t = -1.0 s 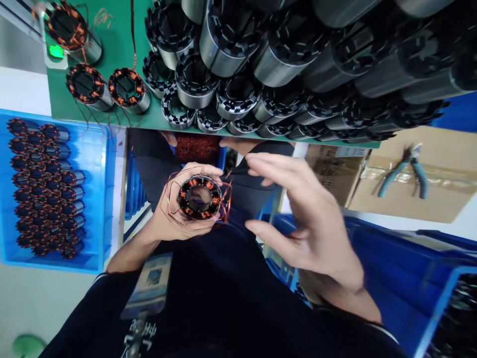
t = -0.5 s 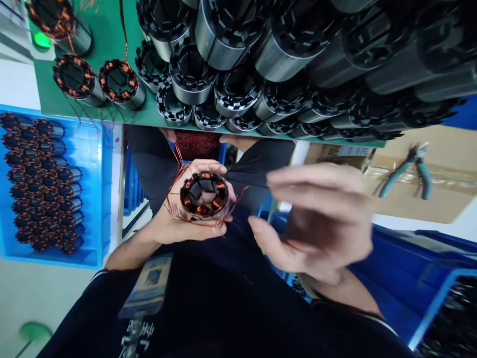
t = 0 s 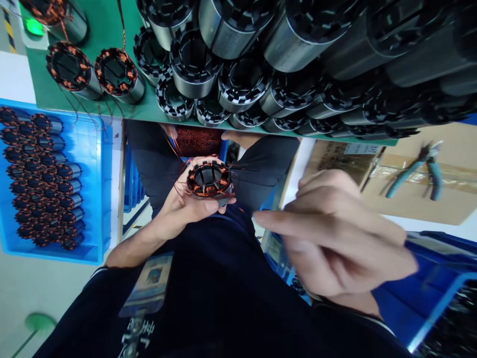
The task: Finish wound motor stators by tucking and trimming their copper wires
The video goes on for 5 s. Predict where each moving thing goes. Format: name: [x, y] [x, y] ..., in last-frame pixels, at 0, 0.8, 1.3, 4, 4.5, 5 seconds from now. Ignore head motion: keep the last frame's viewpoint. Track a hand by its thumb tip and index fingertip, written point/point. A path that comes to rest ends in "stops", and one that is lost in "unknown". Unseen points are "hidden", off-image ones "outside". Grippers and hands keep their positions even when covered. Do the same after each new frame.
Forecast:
copper-wound motor stator: [209, 183] [212, 190] [215, 191] [213, 174] [214, 192] [201, 177]
left hand: [213, 208]/[221, 164] [211, 177]/[227, 184] [205, 183]/[232, 201] [254, 185]/[238, 154] [234, 223]/[222, 170] [223, 211]/[217, 157]
right hand: [269, 218]/[246, 218] [224, 187]/[221, 187] [226, 187]/[228, 186] [225, 225]/[223, 233] [224, 212]/[238, 197] [242, 195]/[243, 182]

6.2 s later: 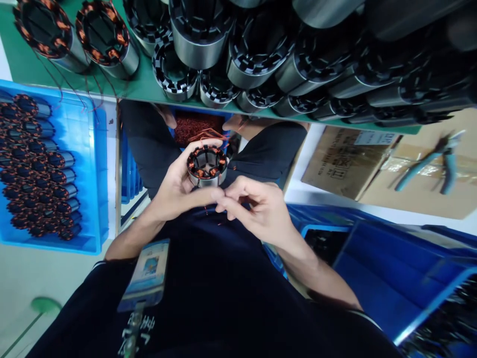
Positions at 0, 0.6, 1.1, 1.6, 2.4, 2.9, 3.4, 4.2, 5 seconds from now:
copper-wound motor stator: [207, 166] [242, 223] [228, 195] [216, 196] [261, 236] [242, 207] [247, 215] [60, 170] outside
left hand: [227, 203]/[221, 151] [236, 241]/[265, 179] [248, 212]/[239, 171] [231, 202]/[222, 178] [271, 256]/[259, 207] unknown
right hand: [206, 205]/[219, 209] [247, 217]/[260, 211] unknown

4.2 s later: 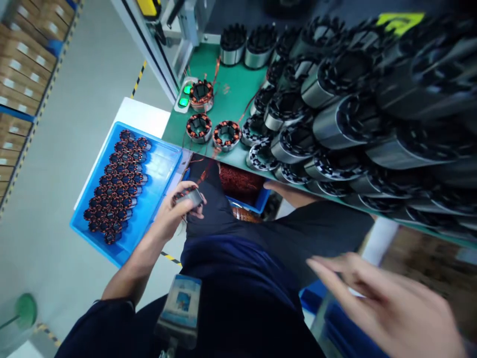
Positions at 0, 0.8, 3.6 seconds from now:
copper-wound motor stator: [189, 201] [165, 133] [206, 148]
copper-wound motor stator: [201, 96] [199, 73] [286, 236]
left hand: [194, 203]/[195, 191] [170, 140]/[160, 123] [326, 297]/[314, 227]
right hand: [327, 265]/[325, 276] [180, 85]/[201, 94] [318, 275]/[320, 274]

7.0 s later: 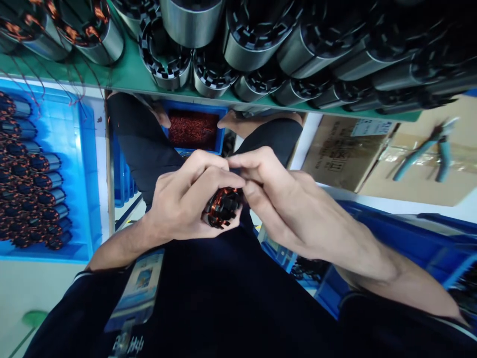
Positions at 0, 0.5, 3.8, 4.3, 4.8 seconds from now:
copper-wound motor stator: [224, 205] [222, 192] hidden [52, 231] [197, 181]
left hand: [234, 199]/[238, 182] [220, 176]/[222, 221] unknown
right hand: [229, 223]/[232, 201] [250, 201]/[270, 215] unknown

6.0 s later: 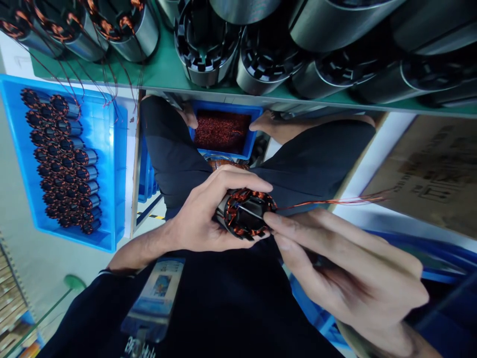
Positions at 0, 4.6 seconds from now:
copper-wound motor stator: [247, 213] [231, 189]
left hand: [276, 258]/[271, 191] [228, 207]/[234, 173]

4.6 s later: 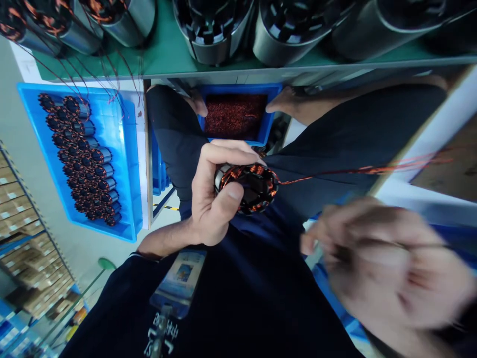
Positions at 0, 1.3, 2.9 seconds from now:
copper-wound motor stator: [247, 186] [302, 205] [286, 203]
thin metal pick tool with handle: hidden [400, 239] [373, 236]
left hand: [245, 207]/[251, 167] [267, 206]/[284, 197] [264, 232]/[276, 202]

